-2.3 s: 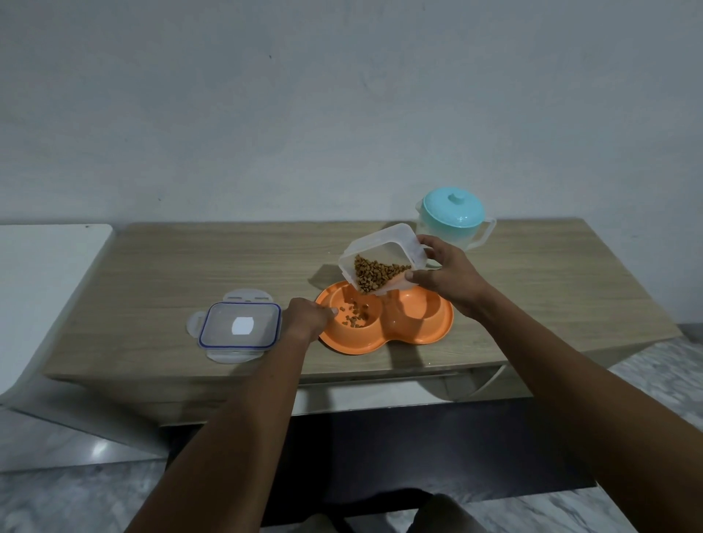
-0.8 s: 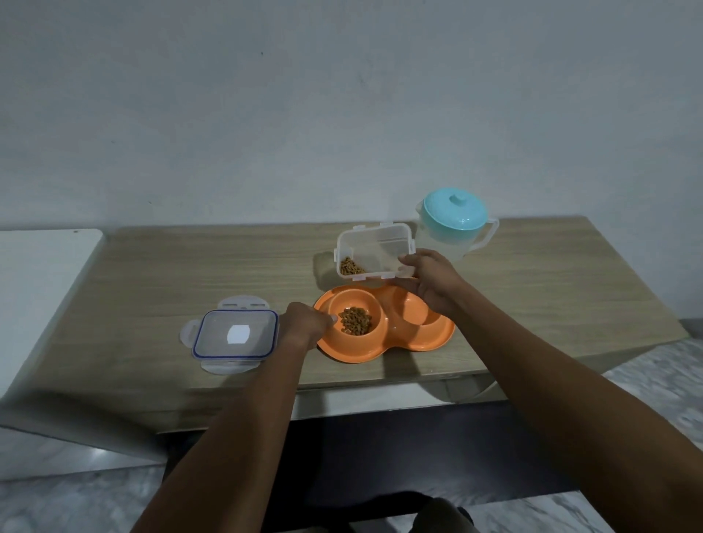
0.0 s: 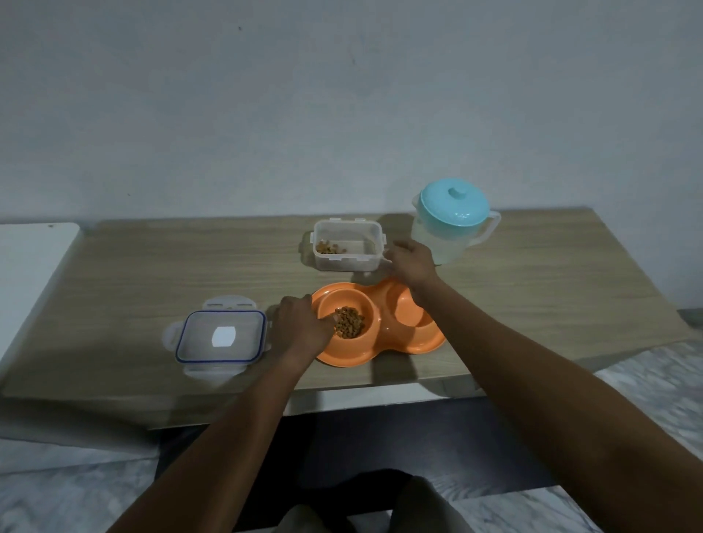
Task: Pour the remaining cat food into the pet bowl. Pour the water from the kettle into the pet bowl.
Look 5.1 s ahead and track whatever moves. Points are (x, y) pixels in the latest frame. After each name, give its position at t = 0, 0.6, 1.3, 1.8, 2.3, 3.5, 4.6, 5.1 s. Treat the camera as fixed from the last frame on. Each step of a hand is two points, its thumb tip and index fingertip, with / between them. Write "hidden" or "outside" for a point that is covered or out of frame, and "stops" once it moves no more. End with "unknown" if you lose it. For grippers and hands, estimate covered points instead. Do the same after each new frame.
water pitcher with turquoise lid: (450, 221) (447, 220) (468, 215) (515, 254) (524, 279) (535, 278) (540, 274) (538, 271)
left hand: (339, 313)/(319, 308) (407, 333)/(369, 275) stops
right hand: (384, 253)/(390, 246) (491, 193)/(483, 208) (501, 188)/(495, 203) (552, 222)/(542, 240) (552, 245)/(552, 273) (553, 243)/(590, 269) (554, 237)/(599, 261) (556, 234)/(595, 261)

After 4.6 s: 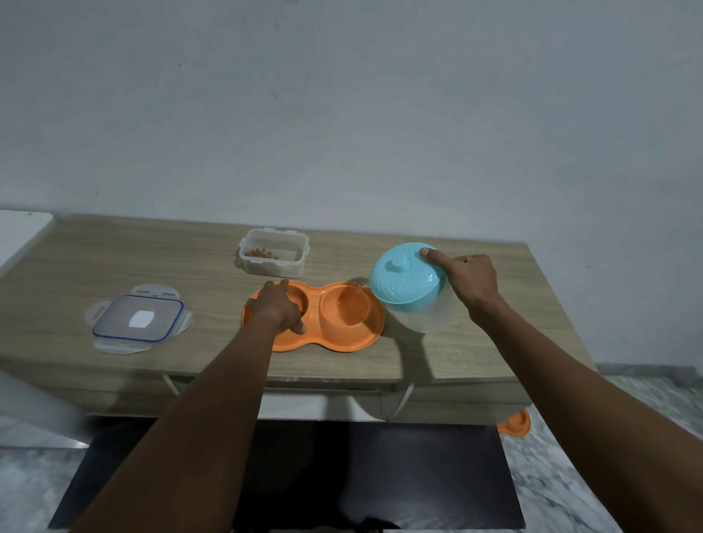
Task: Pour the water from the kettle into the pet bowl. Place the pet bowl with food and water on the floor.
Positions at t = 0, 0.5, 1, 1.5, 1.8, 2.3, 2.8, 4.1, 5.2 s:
orange double pet bowl: (314, 316) (314, 316) (314, 316) (314, 316) (314, 316) (314, 316) (314, 318) outside (605, 409)
water pitcher with turquoise lid: (412, 285) (410, 282) (408, 272) (383, 248) (373, 245) stops
left hand: (304, 331)/(283, 280) (304, 331)/(281, 279) (306, 330)/(283, 278) (304, 332)/(283, 278) (303, 332)/(283, 279) (312, 328)/(276, 278) (256, 308)/(257, 313) outside/(680, 320) (581, 406)/(573, 397)
right hand: (420, 251)/(458, 275) (421, 249)/(456, 275) (426, 236)/(438, 263) (403, 220)/(415, 242) (395, 219)/(399, 235) (387, 280)/(396, 289) (366, 312)/(374, 318) outside (637, 418)/(640, 414)

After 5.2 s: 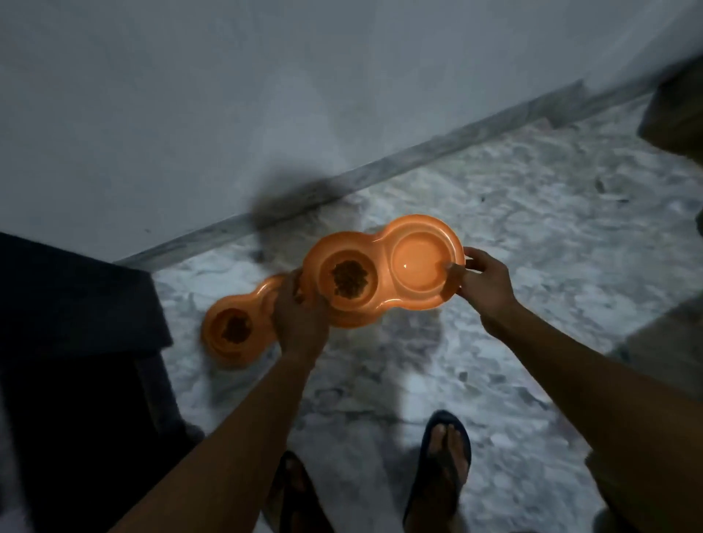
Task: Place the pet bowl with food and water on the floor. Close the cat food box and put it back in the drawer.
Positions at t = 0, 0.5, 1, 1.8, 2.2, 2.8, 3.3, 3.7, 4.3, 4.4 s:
orange double pet bowl: (382, 270) (372, 270) (377, 287) stops
left hand: (324, 293)/(312, 274) (337, 287)/(329, 274) (344, 281)/(328, 266) unknown
right hand: (442, 265)/(449, 252) (413, 260)/(412, 257) (402, 258)/(419, 245) unknown

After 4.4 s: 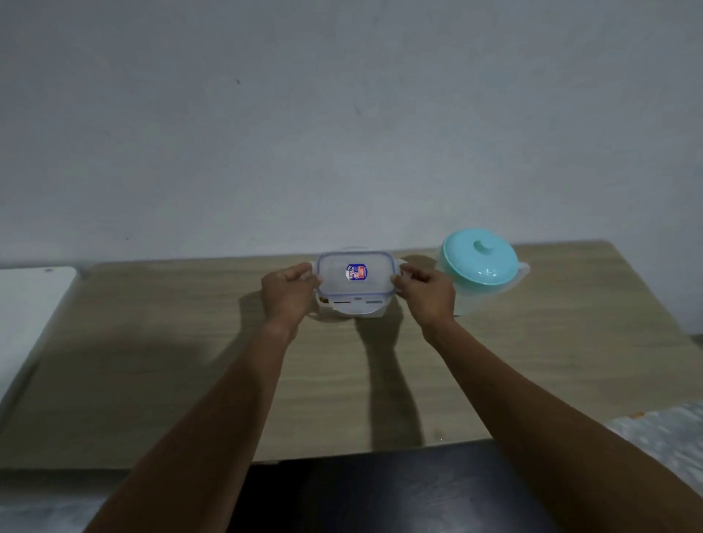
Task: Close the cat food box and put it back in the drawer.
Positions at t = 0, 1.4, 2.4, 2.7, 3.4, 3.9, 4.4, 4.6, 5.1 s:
clear plastic cat food box: (356, 296) (355, 321) (357, 321) (356, 320) (354, 320) (357, 321) (356, 319) (357, 325) (408, 412)
clear lid with blue seal: (356, 274) (355, 309) (357, 309) (356, 310) (354, 309) (356, 311) (356, 309) (357, 316) (413, 407)
left hand: (321, 279)/(310, 269) (326, 321)/(313, 314) (327, 319)/(319, 321) (345, 355)/(332, 281) (341, 347)/(330, 280) (345, 348)/(333, 328) (343, 345)/(329, 326) (347, 350)/(334, 334) (416, 474)/(381, 436)
right hand: (388, 275)/(395, 271) (382, 317)/(392, 309) (388, 318)/(387, 311) (374, 354)/(369, 278) (366, 351)/(366, 278) (369, 344)/(379, 312) (369, 345)/(378, 313) (370, 349)/(381, 317) (434, 452)/(438, 400)

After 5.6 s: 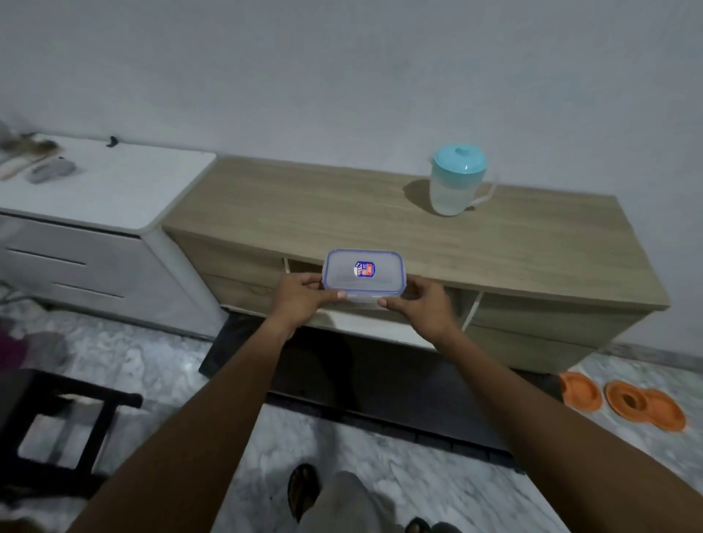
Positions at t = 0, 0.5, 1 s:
clear plastic cat food box: (364, 280) (326, 313) (332, 293)
clear lid with blue seal: (364, 270) (326, 307) (333, 286)
left hand: (346, 298)/(337, 283) (304, 329)/(300, 312) (317, 299)/(315, 287)
right hand: (378, 304)/(388, 284) (339, 339)/(348, 320) (342, 309)/(351, 295)

